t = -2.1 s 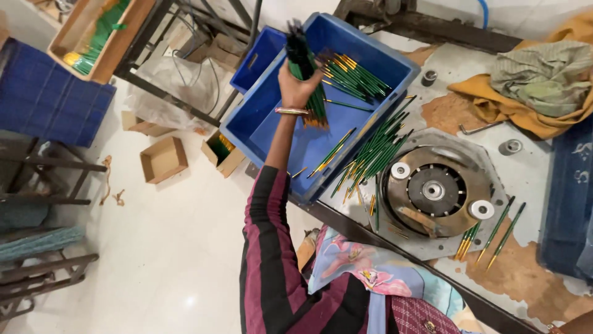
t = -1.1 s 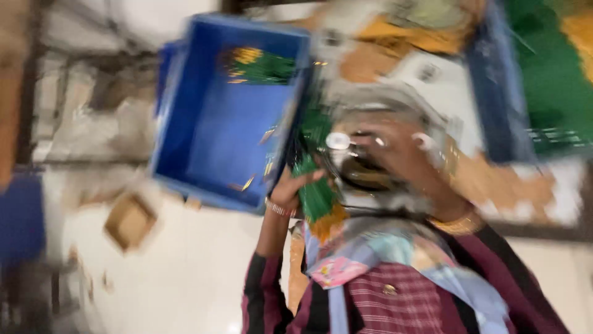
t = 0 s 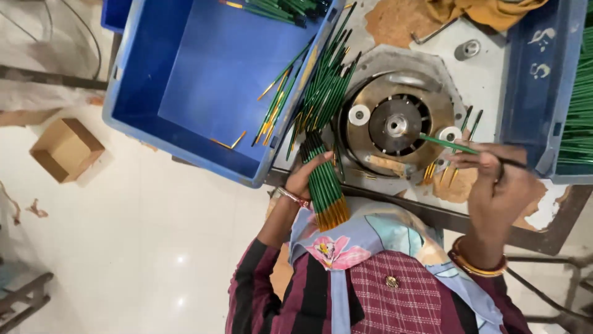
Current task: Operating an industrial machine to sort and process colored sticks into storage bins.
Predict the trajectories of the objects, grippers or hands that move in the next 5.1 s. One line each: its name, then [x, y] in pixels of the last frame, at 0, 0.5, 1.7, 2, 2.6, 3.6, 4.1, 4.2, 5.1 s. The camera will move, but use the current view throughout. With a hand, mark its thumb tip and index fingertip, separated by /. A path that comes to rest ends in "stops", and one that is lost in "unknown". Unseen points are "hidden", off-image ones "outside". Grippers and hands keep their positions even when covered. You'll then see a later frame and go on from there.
large bundle of green paintbrushes: [323, 184] [323, 185] [321, 186] [331, 186] [328, 182] [339, 190] [326, 161] [326, 173] [327, 181]
small bunch of green paintbrushes: [468, 150] [405, 128] [406, 132] [413, 142] [455, 157] [416, 175] [435, 137] [419, 135] [478, 164]
left hand: [325, 156]/[330, 156] [330, 171]/[329, 157] [327, 166]/[324, 157] [345, 176]/[343, 163] [338, 167]/[339, 156] [358, 186]/[356, 161] [338, 149]/[337, 142] [336, 159]/[334, 149] [346, 175]/[342, 158]
right hand: [480, 149]/[467, 144] [395, 130]/[395, 130] [402, 134]/[408, 127] [409, 141]/[408, 134] [451, 153]/[450, 153] [394, 178]/[395, 160] [425, 143]/[431, 141] [413, 135]/[423, 133] [434, 156]/[431, 149]

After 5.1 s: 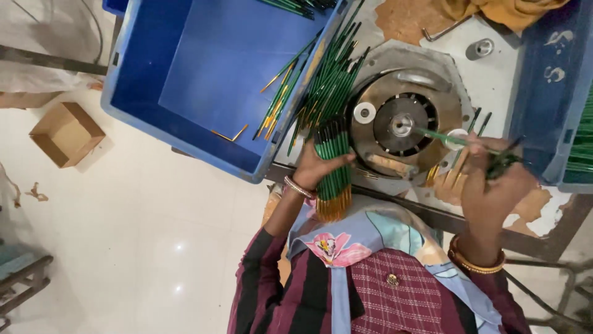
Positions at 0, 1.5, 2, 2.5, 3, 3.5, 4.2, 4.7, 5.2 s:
large bundle of green paintbrushes: [333, 170] [328, 178] [345, 169] [338, 179] [336, 172] [333, 172] [330, 177] [331, 174] [339, 176]
small bunch of green paintbrushes: [491, 158] [411, 129] [445, 133] [425, 133] [467, 142] [418, 128] [486, 158] [415, 132] [420, 165]
left hand: [353, 165]/[349, 147] [346, 165]/[342, 149] [365, 168]/[356, 139] [357, 165]/[351, 149] [347, 157]/[344, 146] [343, 163]/[343, 152] [338, 155]/[343, 149] [342, 165]/[342, 154] [359, 176]/[358, 157]
right hand: [447, 147]/[444, 140] [414, 137]/[415, 121] [429, 128]/[432, 118] [431, 144]/[436, 131] [442, 130]/[447, 125] [415, 137]/[413, 121] [455, 142]/[460, 138] [414, 143]/[416, 125] [410, 161]/[411, 153]

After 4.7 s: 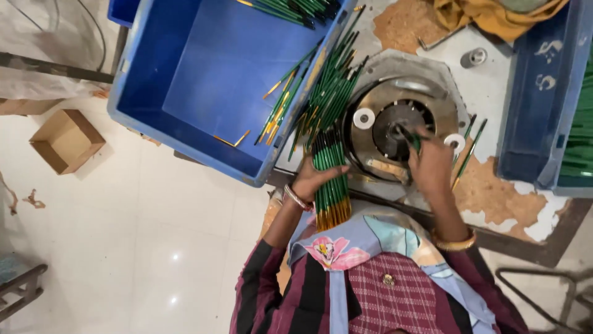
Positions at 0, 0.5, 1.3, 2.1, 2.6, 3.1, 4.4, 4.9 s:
large bundle of green paintbrushes: [331, 181] [339, 183] [339, 179] [329, 179] [350, 171] [329, 182] [332, 184] [349, 177]
small bunch of green paintbrushes: [411, 139] [417, 170] [376, 169] [406, 135] [382, 173] [408, 140] [416, 145] [393, 175]
left hand: [342, 172]/[341, 162] [359, 182]/[357, 164] [355, 180]/[352, 162] [338, 170]/[338, 158] [364, 181]/[362, 151] [336, 167]/[336, 156] [344, 171]/[342, 161] [364, 183]/[359, 160]
right hand: [411, 149]/[412, 132] [407, 166]/[408, 159] [369, 177]/[378, 164] [406, 146]/[407, 128] [380, 173]/[388, 161] [410, 146]/[413, 126] [412, 153]/[413, 134] [389, 173]/[395, 166]

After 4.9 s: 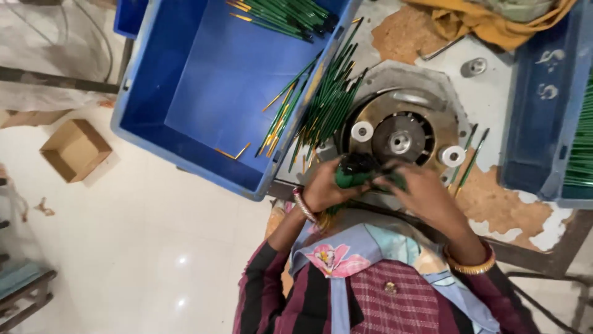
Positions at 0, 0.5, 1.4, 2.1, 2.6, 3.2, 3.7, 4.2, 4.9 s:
large bundle of green paintbrushes: [349, 181] [336, 187] [344, 183] [339, 180] [330, 179] [341, 181] [332, 179] [333, 180] [334, 184]
small bunch of green paintbrushes: [394, 179] [412, 146] [575, 129] hidden hidden hidden hidden hidden hidden
small bunch of green paintbrushes: hidden hidden hidden [455, 136] [420, 133] [437, 139] [454, 144] [416, 134] [424, 143]
left hand: [365, 187]/[360, 163] [343, 170]/[342, 161] [350, 170]/[348, 156] [356, 170]/[354, 157] [339, 167]/[339, 161] [359, 188]/[358, 175] [340, 167]/[341, 161] [345, 177]/[344, 171] [346, 165]/[346, 162]
right hand: [390, 178]/[396, 170] [414, 152]/[419, 132] [565, 139]/[578, 123] [474, 135]/[463, 142] [410, 133]/[412, 131] [412, 144]/[414, 142] [456, 156]/[457, 153] [415, 139]/[415, 133] [441, 153]/[441, 142]

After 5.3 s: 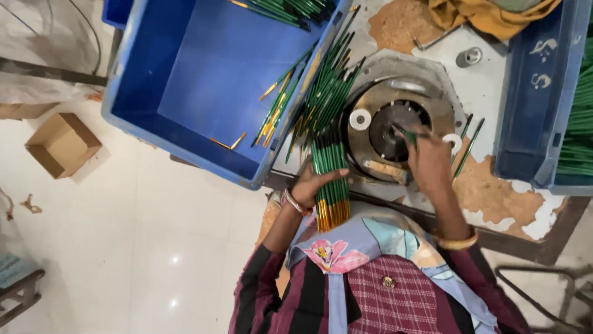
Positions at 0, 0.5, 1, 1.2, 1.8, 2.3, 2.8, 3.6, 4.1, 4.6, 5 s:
small bunch of green paintbrushes: [408, 135] [454, 160] [408, 131] [418, 194] [405, 139] [419, 183] [410, 133] [394, 174] [401, 137] [377, 179] [402, 147]
left hand: [341, 176]/[340, 165] [353, 173]/[348, 159] [337, 172]/[336, 163] [346, 182]/[349, 170] [336, 167]/[338, 160] [347, 176]/[346, 165] [343, 168]/[343, 160] [358, 182]/[356, 164] [338, 173]/[333, 162] [358, 186]/[354, 171] [342, 166]/[340, 161]
right hand: [407, 146]/[401, 133] [415, 171]/[406, 159] [408, 141]/[406, 130] [402, 154]/[403, 144] [410, 145]/[415, 129] [402, 166]/[398, 149] [419, 145]/[419, 130] [398, 180]/[392, 167] [406, 145]/[407, 126] [385, 176]/[385, 162] [417, 151]/[418, 137]

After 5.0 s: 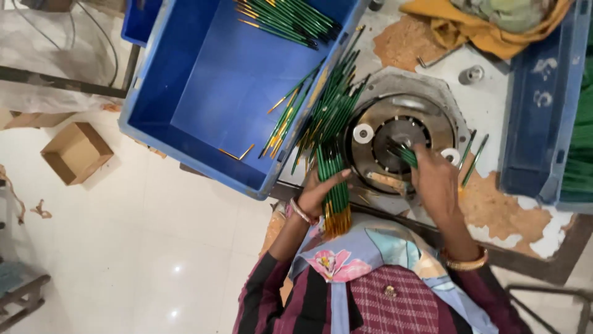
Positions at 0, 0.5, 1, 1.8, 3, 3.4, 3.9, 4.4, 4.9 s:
large bundle of green paintbrushes: [334, 188] [322, 192] [334, 183] [337, 189] [335, 185] [345, 184] [338, 193] [340, 191] [330, 193]
small bunch of green paintbrushes: [407, 155] [377, 126] [475, 142] [418, 152] [410, 141] [387, 181] [411, 154] [389, 175] [407, 150]
left hand: [346, 173]/[344, 168] [331, 181]/[329, 172] [354, 177]/[351, 172] [351, 188]/[351, 178] [346, 182]/[347, 173] [361, 197]/[360, 178] [348, 183]/[348, 175] [359, 197]/[357, 186] [341, 179]/[342, 171]
right hand: [421, 160]/[422, 146] [373, 133]/[385, 119] [446, 146]/[450, 151] [418, 157]/[416, 139] [412, 152]/[414, 135] [388, 173]/[393, 166] [412, 158]/[420, 145] [383, 187]/[388, 174] [413, 158]/[420, 138]

